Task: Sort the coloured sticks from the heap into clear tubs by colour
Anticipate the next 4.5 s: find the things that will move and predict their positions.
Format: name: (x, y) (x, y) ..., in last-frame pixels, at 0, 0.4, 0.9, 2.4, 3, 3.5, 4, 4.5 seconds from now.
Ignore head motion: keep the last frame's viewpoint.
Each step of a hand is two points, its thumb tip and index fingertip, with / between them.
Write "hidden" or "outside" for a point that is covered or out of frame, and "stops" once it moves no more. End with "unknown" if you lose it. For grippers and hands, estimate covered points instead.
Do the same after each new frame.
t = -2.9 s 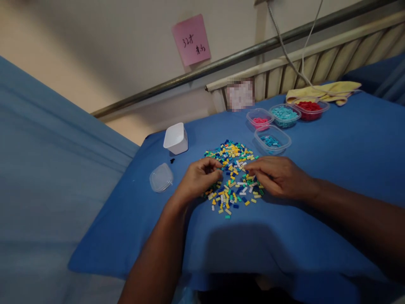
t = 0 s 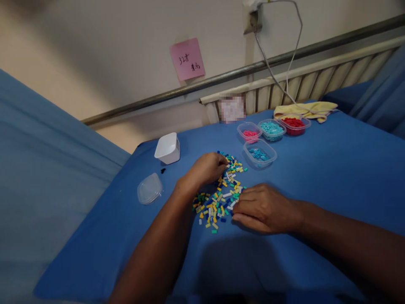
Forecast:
heap of mixed coloured sticks: (221, 194) (221, 194) (221, 194) (221, 194) (221, 194) (221, 194) (221, 194) (211, 196)
small bunch of blue sticks: hidden hidden (228, 160) (240, 167) (240, 167) (250, 145) hidden hidden
left hand: (226, 167)/(230, 170) (223, 177)/(227, 175) (228, 163)/(230, 162) (234, 170)/(237, 170) (237, 169)/(238, 172) (247, 147)/(251, 141) (193, 169)/(195, 162) (190, 165)/(196, 164)
right hand: (235, 220)/(239, 219) (234, 219)/(240, 219) (234, 219)/(240, 219) (236, 213)/(243, 215) (236, 213)/(243, 215) (237, 213)/(242, 214) (241, 195)/(233, 187) (233, 206)/(220, 192)

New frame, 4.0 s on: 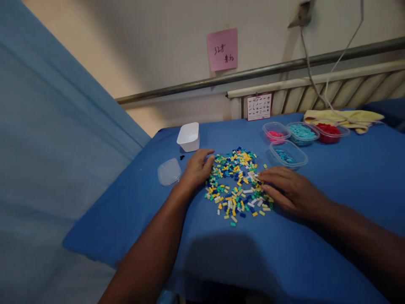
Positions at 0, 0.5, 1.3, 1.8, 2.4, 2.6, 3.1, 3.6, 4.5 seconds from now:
heap of mixed coloured sticks: (238, 183) (230, 186) (229, 188) (236, 188) stops
small blue stick: hidden hidden hidden hidden (239, 161) (278, 143) hidden hidden hidden
left hand: (214, 157)/(215, 152) (212, 153)/(216, 154) (205, 150)/(212, 156) (206, 150)/(211, 158) (207, 151)/(210, 160) (208, 151)/(210, 160) (209, 152)/(213, 155) stops
right hand: (264, 190)/(256, 181) (252, 200)/(240, 184) (230, 180)/(226, 177) (231, 178)/(225, 175) (244, 165)/(238, 160) (281, 146)/(276, 145) (241, 172)/(233, 174) (237, 171)/(232, 174) (242, 160)/(236, 160)

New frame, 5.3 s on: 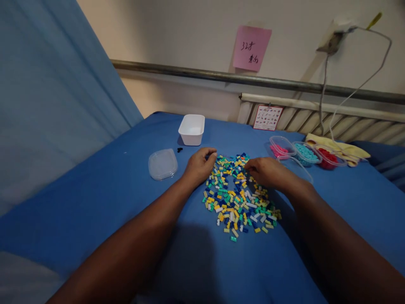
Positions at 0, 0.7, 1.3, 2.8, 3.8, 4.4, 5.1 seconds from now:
right hand: (252, 171)/(245, 172) (257, 174)/(248, 174) (264, 171)/(258, 172) (247, 169)/(241, 171) (265, 165)/(254, 162) (277, 165)/(268, 163) (263, 183)/(254, 186)

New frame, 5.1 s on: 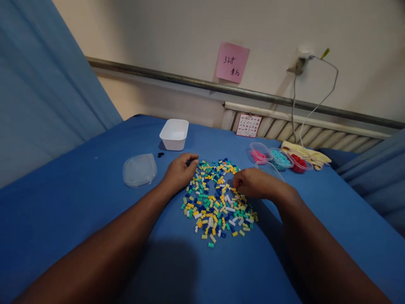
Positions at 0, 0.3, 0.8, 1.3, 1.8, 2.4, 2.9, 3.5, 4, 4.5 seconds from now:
left hand: (197, 161)/(198, 157) (197, 161)/(198, 157) (224, 189)/(226, 179) (201, 162)/(201, 169) (198, 160)/(199, 167) (197, 169)/(202, 167) (198, 181)/(205, 186) (208, 175)/(213, 173) (210, 172)/(214, 175) (209, 177)/(212, 177)
right hand: (244, 189)/(236, 193) (260, 171)/(252, 171) (242, 173)/(235, 169) (243, 177)/(236, 167) (240, 175)/(234, 174) (252, 171)/(248, 171) (271, 167)/(266, 166) (236, 198)/(233, 200) (252, 200)/(247, 203) (253, 203)/(248, 207)

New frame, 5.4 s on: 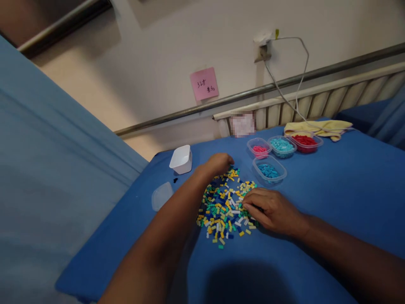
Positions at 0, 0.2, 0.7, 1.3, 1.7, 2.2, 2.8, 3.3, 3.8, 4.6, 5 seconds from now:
small bunch of blue sticks: hidden hidden (231, 165) (223, 165) (249, 156) hidden hidden hidden hidden hidden hidden
left hand: (227, 167)/(234, 165) (225, 169)/(234, 167) (225, 171)/(232, 169) (226, 166)/(225, 167) (252, 159)/(252, 159) (227, 185)/(235, 185) (239, 184)/(241, 176) (234, 181)/(239, 178) (230, 171)/(232, 169) (234, 163)/(237, 162) (239, 160)/(240, 161)
right hand: (245, 208)/(244, 211) (246, 206)/(245, 211) (245, 204)/(246, 210) (245, 202)/(245, 208) (247, 201)/(247, 207) (246, 198)/(248, 205) (241, 202)/(237, 197) (245, 199)/(244, 205) (245, 201)/(251, 209) (242, 208)/(253, 217) (240, 211)/(252, 219)

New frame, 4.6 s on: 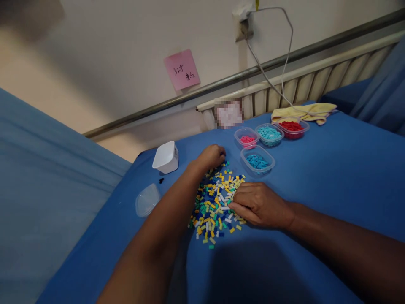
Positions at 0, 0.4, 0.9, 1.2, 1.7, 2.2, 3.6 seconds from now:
left hand: (222, 158)/(225, 156) (226, 154)/(227, 156) (218, 165)/(224, 164) (213, 174)/(220, 174) (219, 171)/(223, 167) (223, 167)/(226, 167) (213, 181)/(216, 182)
right hand: (230, 207)/(243, 215) (228, 211)/(241, 217) (229, 215)/(241, 220) (229, 216)/(241, 222) (228, 215)/(240, 220) (227, 215)/(240, 220) (227, 268)/(242, 263)

